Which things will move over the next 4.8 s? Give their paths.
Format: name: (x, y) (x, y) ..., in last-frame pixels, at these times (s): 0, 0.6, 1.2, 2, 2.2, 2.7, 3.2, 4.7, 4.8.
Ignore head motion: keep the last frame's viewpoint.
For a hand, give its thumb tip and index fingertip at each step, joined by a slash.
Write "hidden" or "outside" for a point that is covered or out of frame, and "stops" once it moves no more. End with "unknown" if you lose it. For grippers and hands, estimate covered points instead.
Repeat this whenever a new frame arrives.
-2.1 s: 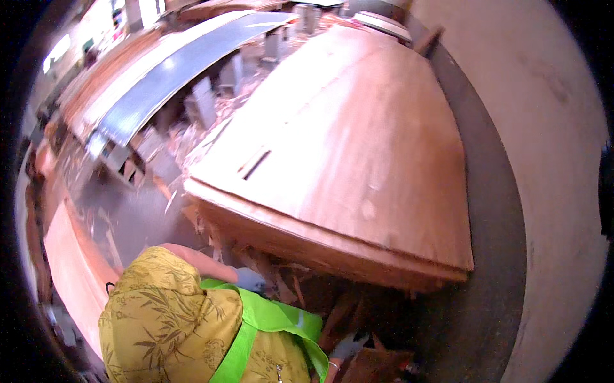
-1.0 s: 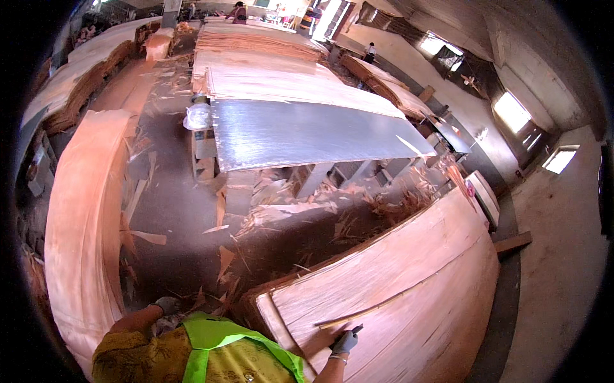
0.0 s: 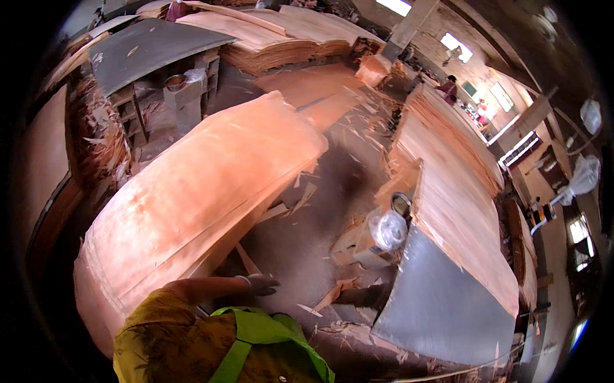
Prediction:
long thin bamboo stick: (460, 372) (455, 226) (438, 167) (458, 186) (460, 189) (458, 191) (458, 190) hidden hidden
small black knife: (367, 372) (390, 241) (405, 237) (422, 232) (423, 230) (432, 219) (437, 225) hidden (435, 189)
large thin wood veneer sheet: (465, 228) (465, 228) (465, 228) (465, 228) (465, 228) (452, 210) (454, 207) (467, 195) (461, 193)
left hand: (268, 294)/(276, 289) (379, 207)/(384, 207) (379, 164)/(378, 164) (416, 172)/(418, 173) (421, 177)/(421, 179) (419, 179)/(420, 182) (421, 178)/(422, 181) (418, 183)/(412, 182) (419, 181)/(417, 183)
right hand: (402, 368)/(405, 370) (407, 236)/(411, 241) (408, 205)/(407, 207) (418, 230)/(414, 231) (419, 228)/(416, 231) (429, 221)/(428, 223) (432, 223)/(430, 225) (441, 191)/(441, 193) (434, 188)/(430, 191)

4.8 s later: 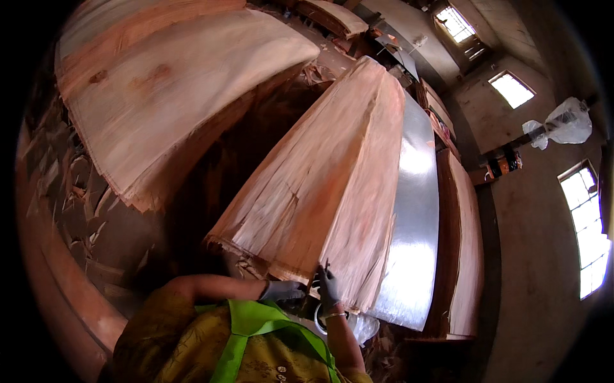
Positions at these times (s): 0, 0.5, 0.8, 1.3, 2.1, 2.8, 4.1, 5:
small black knife: (326, 268) (376, 253) (441, 240) (476, 280) (414, 320) (418, 325) hidden (407, 300)
large thin wood veneer sheet: (324, 177) (293, 176) (311, 177) (352, 205) (400, 241) (382, 250) (416, 289) (395, 233)
left hand: (303, 295)/(305, 299) (299, 281)/(306, 287) (234, 244)/(252, 253) (222, 232)/(234, 227) (265, 257)/(268, 247) (227, 232)/(224, 226) (241, 275)/(236, 262) (262, 237)/(258, 232)
right hand: (319, 264)/(316, 268) (362, 259)/(362, 268) (426, 251)/(429, 262) (460, 282)/(460, 291) (406, 320)/(407, 326) (408, 328)/(408, 333) (393, 338)/(392, 343) (405, 301)/(401, 307)

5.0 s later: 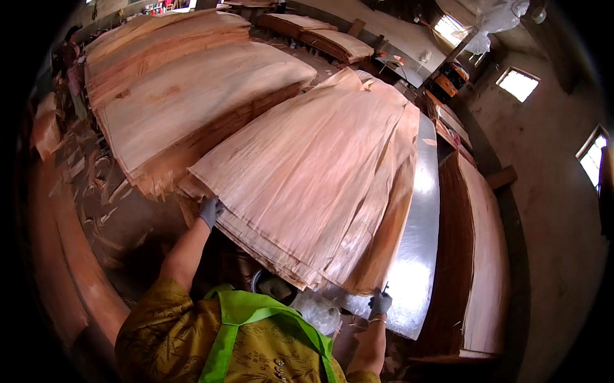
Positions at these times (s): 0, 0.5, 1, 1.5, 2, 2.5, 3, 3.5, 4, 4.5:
long thin bamboo stick: hidden (353, 333) (375, 315) (441, 267) (384, 329) (408, 335) (462, 266) (347, 146) (232, 127) (218, 129)
small black knife: (385, 290) hidden hidden hidden hidden hidden hidden (342, 304) (336, 314) (313, 268)
large thin wood veneer sheet: (317, 172) (331, 186) (339, 188) (342, 189) (338, 182) (343, 192) (333, 186) stops
left hand: (222, 199)/(221, 197) (248, 220)/(249, 212) (259, 225)/(258, 228) (263, 234)/(261, 236) (262, 233)/(261, 235) (264, 237)/(262, 239) (280, 257)/(279, 256) (367, 212)/(363, 205) (191, 191)/(193, 183) (180, 179)/(184, 176)
right hand: (381, 291)/(377, 299) (342, 359)/(343, 361) (353, 337)/(352, 340) (381, 370)/(380, 370) (375, 363)/(374, 365) (398, 359)/(397, 362) (410, 382)/outside (348, 315)/(345, 310) (331, 309)/(327, 309) (306, 273)/(304, 275)

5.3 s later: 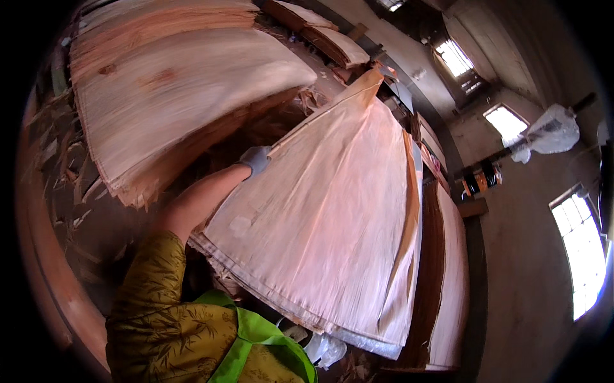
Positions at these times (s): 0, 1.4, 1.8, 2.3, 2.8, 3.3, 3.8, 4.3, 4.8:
long thin bamboo stick: (309, 120) (217, 203) (229, 159) (217, 210) (193, 285) (225, 297) stops
small black knife: hidden hidden (318, 229) (341, 244) (232, 203) (301, 291) (354, 364) (366, 376) (399, 364)
large thin wood veneer sheet: (331, 220) (325, 211) (335, 203) (353, 197) (328, 215) (328, 215) (328, 215) (328, 215) (347, 236)
left hand: (269, 157)/(271, 154) (139, 298)/(137, 291) (149, 280)/(148, 275) (179, 266)/(179, 256) (235, 243)/(234, 236) (223, 271)/(227, 264) (290, 334)/(293, 331) (322, 322)/(324, 323) (328, 317)/(330, 321)
right hand: (321, 341)/(316, 340) (211, 233)/(213, 225) (308, 227)/(303, 231) (329, 231)/(326, 229) (233, 205)/(237, 202) (294, 294)/(299, 287) (349, 365)/(347, 362) (363, 376)/(361, 374) (399, 347)/(398, 347)

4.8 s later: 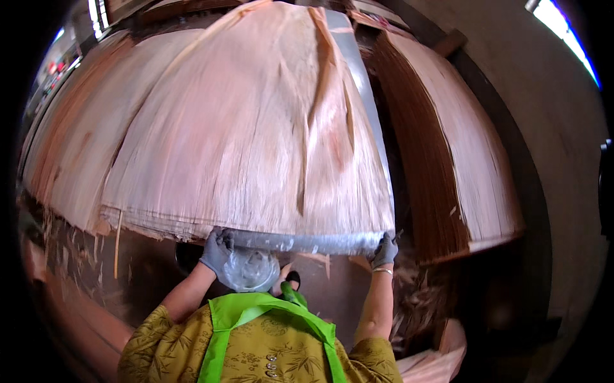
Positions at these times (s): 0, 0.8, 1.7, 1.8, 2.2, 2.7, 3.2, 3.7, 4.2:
small black knife: (372, 266) (442, 200) (393, 240) (394, 241) (398, 250) (401, 261) (301, 288) (296, 297) (278, 279)
large thin wood veneer sheet: (254, 129) (264, 124) (254, 138) (257, 139) (258, 148) (252, 174) stops
left hand: (217, 226)/(222, 230) (206, 207)/(212, 203) (207, 218)/(214, 214) (209, 220)/(215, 215) (210, 227)/(214, 225) (212, 258)/(219, 261) (235, 290)/(236, 283) (226, 284)/(227, 278) (241, 287)/(241, 283)
right hand: (388, 233)/(388, 233) (427, 194)/(427, 197) (399, 224)/(396, 229) (404, 223)/(402, 228) (396, 235)/(392, 238) (392, 260)/(390, 256) (297, 294)/(293, 292) (290, 301)/(286, 300) (269, 282)/(267, 282)

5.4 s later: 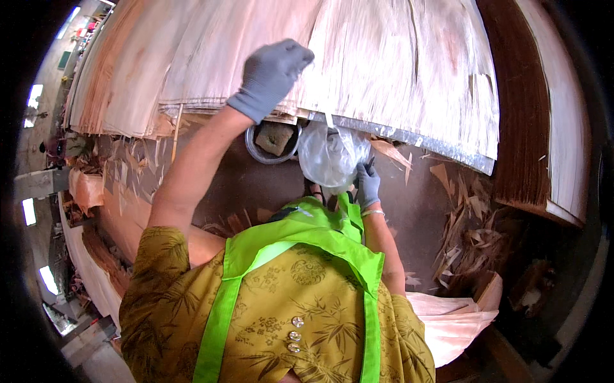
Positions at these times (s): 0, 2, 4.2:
small black knife: (369, 165) (368, 142) (400, 179)
strip of white tape: (327, 115) hidden (58, 241)
right hand: (359, 163)/(357, 163) (362, 143)/(360, 144) (394, 182)/(391, 177)

